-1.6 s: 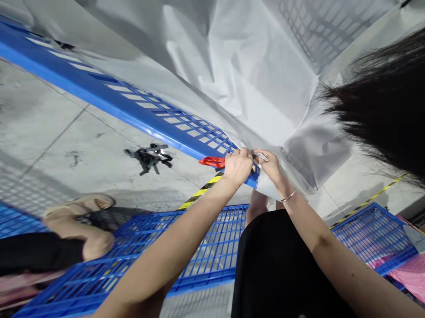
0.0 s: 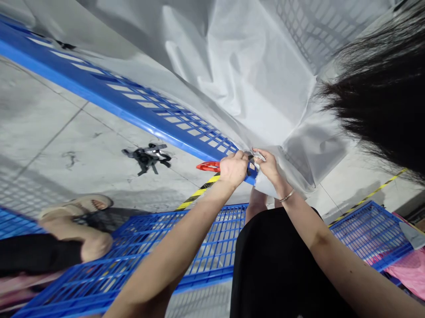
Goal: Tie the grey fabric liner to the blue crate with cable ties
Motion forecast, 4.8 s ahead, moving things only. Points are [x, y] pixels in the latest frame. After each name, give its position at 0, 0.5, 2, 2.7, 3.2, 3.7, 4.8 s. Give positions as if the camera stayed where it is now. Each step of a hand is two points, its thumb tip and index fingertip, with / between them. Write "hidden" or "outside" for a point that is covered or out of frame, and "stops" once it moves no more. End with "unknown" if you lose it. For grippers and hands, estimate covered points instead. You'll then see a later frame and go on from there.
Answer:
black snips with red ribbon: [244, 160] [244, 161] [247, 165] [251, 164] [252, 162] [255, 166] [250, 163]
left hand: [245, 161]/[245, 160] [245, 162]/[245, 160] [250, 157]/[254, 163] [251, 157]/[257, 161] [254, 159]/[259, 161] [254, 158]/[259, 161] [251, 155]/[256, 161]

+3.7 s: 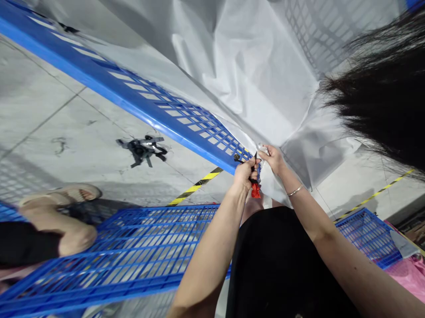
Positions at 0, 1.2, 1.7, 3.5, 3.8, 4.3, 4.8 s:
black snips with red ribbon: [254, 166] [250, 163] [241, 157] [246, 152] [246, 152] [246, 150] [240, 144]
left hand: [254, 158]/[259, 162] [251, 155]/[256, 161] [249, 157]/[239, 144] [247, 156]/[243, 150] [248, 155]/[244, 150] [247, 154]/[242, 151] [241, 144]/[241, 143]

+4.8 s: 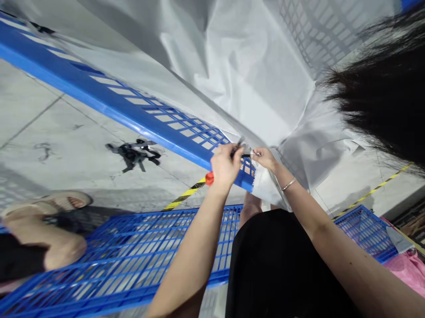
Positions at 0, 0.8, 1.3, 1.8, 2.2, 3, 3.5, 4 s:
black snips with red ribbon: [235, 149] [244, 149] [245, 150] [244, 148] [241, 148] [243, 151] [245, 156] [248, 159]
left hand: [237, 150]/[237, 148] [246, 154]/[245, 154] [246, 154]/[245, 155] [246, 154]/[245, 156] [245, 152]/[241, 153] [241, 157]/[241, 151] [248, 162]/[246, 155] [249, 158]/[247, 167]

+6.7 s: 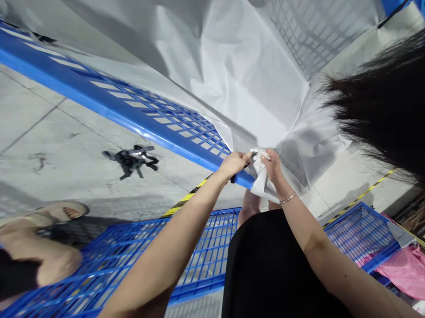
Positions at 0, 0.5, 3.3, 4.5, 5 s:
black tie strip: [233, 178] [234, 180] [233, 160] stops
right hand: [260, 156]/[261, 154] [255, 157]/[256, 151] [259, 154]/[258, 156] [259, 152]/[262, 158] [260, 155]/[265, 163]

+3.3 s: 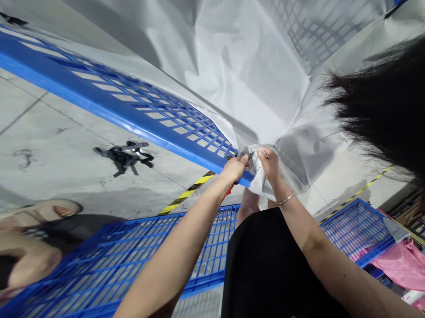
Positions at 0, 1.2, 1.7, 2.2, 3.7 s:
right hand: [258, 151]/[257, 153] [259, 150]/[261, 155] [259, 153]/[264, 160] stops

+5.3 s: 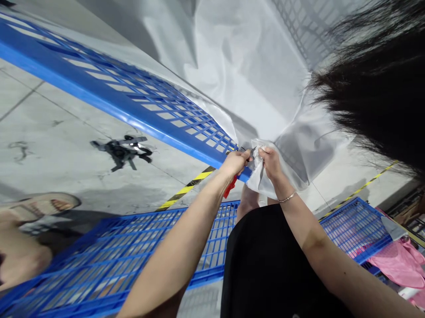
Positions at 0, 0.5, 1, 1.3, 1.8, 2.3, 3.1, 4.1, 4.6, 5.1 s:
black snips with red ribbon: [248, 156] [248, 156] [248, 156] [248, 155] [249, 153] [245, 141] [241, 141] [236, 139] [248, 145] [247, 146]
black tie strip: hidden hidden hidden hidden hidden hidden hidden [227, 173] [227, 156] [227, 156]
left hand: [250, 150]/[252, 160] [250, 151]/[252, 161] [250, 150]/[252, 160] [250, 150]/[253, 161] [253, 149]/[253, 159] [252, 141]/[247, 150] [252, 147]/[252, 144] [245, 140]/[244, 139] [251, 151]/[252, 151] [251, 151]/[251, 150]
right hand: [256, 147]/[260, 155] [257, 147]/[261, 153] [257, 146]/[262, 155] [258, 147]/[263, 153] [257, 146]/[261, 152] [258, 147]/[259, 149] [251, 148]/[252, 148] stops

